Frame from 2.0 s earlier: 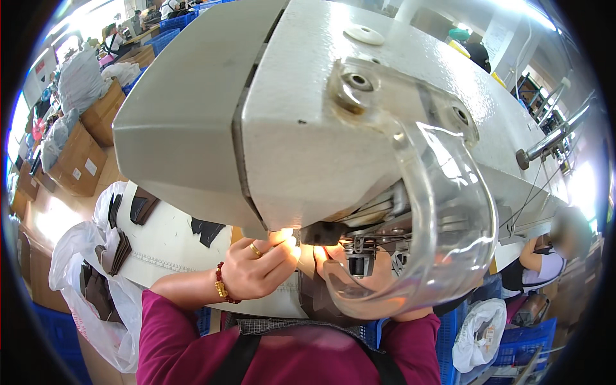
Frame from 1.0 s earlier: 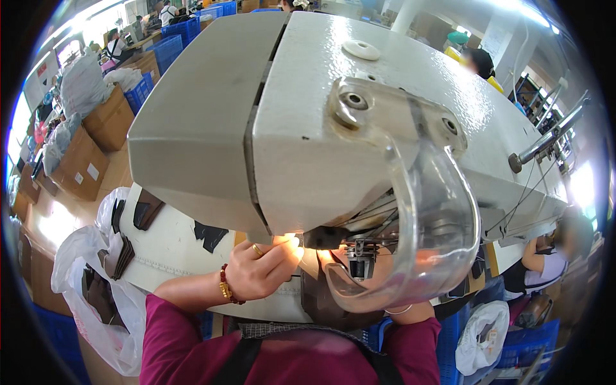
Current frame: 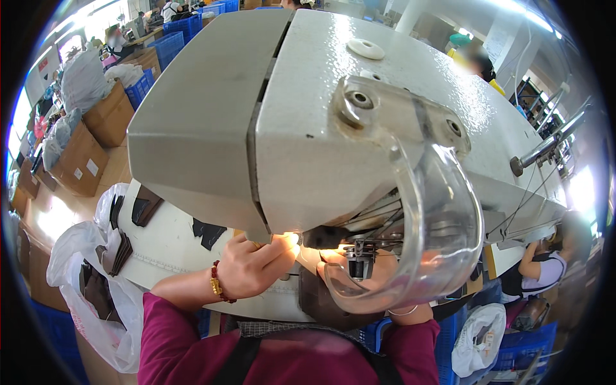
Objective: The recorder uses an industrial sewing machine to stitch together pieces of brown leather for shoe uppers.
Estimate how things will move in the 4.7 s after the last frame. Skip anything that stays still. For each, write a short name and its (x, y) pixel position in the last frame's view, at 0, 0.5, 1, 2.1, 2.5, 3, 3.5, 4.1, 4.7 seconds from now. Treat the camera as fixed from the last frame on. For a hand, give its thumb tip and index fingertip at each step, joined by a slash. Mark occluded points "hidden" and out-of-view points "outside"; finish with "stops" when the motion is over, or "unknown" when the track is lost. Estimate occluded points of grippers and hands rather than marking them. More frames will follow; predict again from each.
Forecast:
brown leather shoe upper with black patch: (312, 260) (314, 257) (315, 259) (322, 254) (318, 253) (315, 254) (204, 197) (165, 171) (151, 196)
left hand: (276, 263)/(288, 253) (278, 257)/(286, 253) (278, 256)/(289, 249) (283, 243)/(289, 234) (286, 244)/(288, 236) (282, 238)/(287, 230) (294, 155)/(297, 148) (151, 167)/(154, 166) (194, 213)/(189, 208)
right hand: (336, 276)/(323, 266) (333, 280)/(326, 279) (336, 281)/(335, 280) (330, 269)/(327, 250) (335, 268)/(334, 263) (341, 269)/(336, 266) (356, 255)/(355, 248) (355, 281)/(359, 273) (359, 260)/(364, 241)

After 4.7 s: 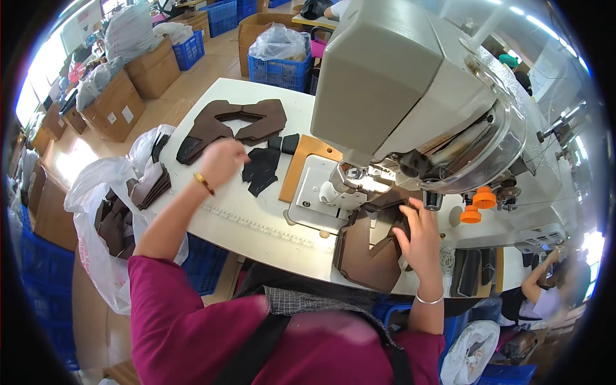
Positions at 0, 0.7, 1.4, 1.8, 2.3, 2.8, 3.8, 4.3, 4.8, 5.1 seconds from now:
brown leather shoe upper: (372, 248) (380, 252) (398, 234) (383, 229) (376, 225) (371, 221) (372, 227) (372, 232) (365, 227) (365, 225)
small black leather patch: (263, 167) (272, 161) (384, 202) (389, 185) (376, 184) (365, 175) hidden hidden hidden hidden
left hand: (243, 162)/(239, 156) (249, 174)/(251, 173) (314, 197)/(320, 196) (330, 202)/(346, 189) (321, 216)/(342, 202) (330, 216)/(353, 198) (325, 212)/(352, 194) (320, 216)/(355, 191) (321, 205)/(346, 187) (324, 206)/(344, 190)
right hand: (396, 232)/(405, 214) (399, 197)/(407, 191) (395, 259)/(396, 229) (374, 232)/(365, 214) (383, 219)/(364, 206) (383, 228)/(359, 206) (380, 228)/(356, 206) (366, 216)/(361, 199) (362, 212)/(351, 195) (361, 230)/(360, 222)

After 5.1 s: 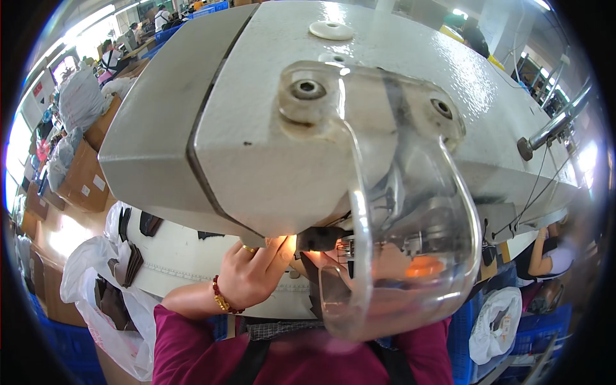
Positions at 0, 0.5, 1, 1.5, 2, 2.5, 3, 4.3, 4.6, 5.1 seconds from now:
brown leather shoe upper: (314, 277) (324, 278) (324, 277) (321, 276) (318, 268) (319, 267) (316, 260) (318, 251) (317, 249) (251, 170)
left hand: (275, 258)/(289, 238) (276, 256)/(294, 234) (277, 257)/(294, 235) (276, 255)/(293, 233) (277, 256)/(293, 232) (273, 260)/(295, 241) (275, 260)/(296, 246) (286, 240)/(285, 229) (285, 236)/(284, 225) (275, 156)/(277, 145)
right hand: (322, 271)/(318, 264) (321, 252)/(316, 234) (339, 247)/(323, 232) (331, 268)/(322, 247) (328, 267)/(318, 250) (330, 265)/(321, 247) (335, 273)/(322, 255) (328, 277)/(322, 254) (334, 275)/(329, 253) (346, 263)/(337, 260)

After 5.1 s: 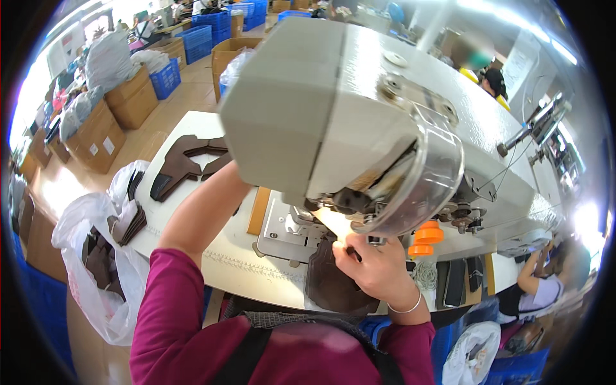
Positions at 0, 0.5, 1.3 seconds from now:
brown leather shoe upper: (279, 156) (248, 103) (202, 154)
small black leather patch: hidden (222, 143) (162, 185)
left hand: (300, 150)/(304, 142) (227, 120)/(234, 117) (224, 204)/(222, 197)
right hand: (349, 255)/(342, 250) (371, 247)/(374, 232) (373, 226)/(379, 210)

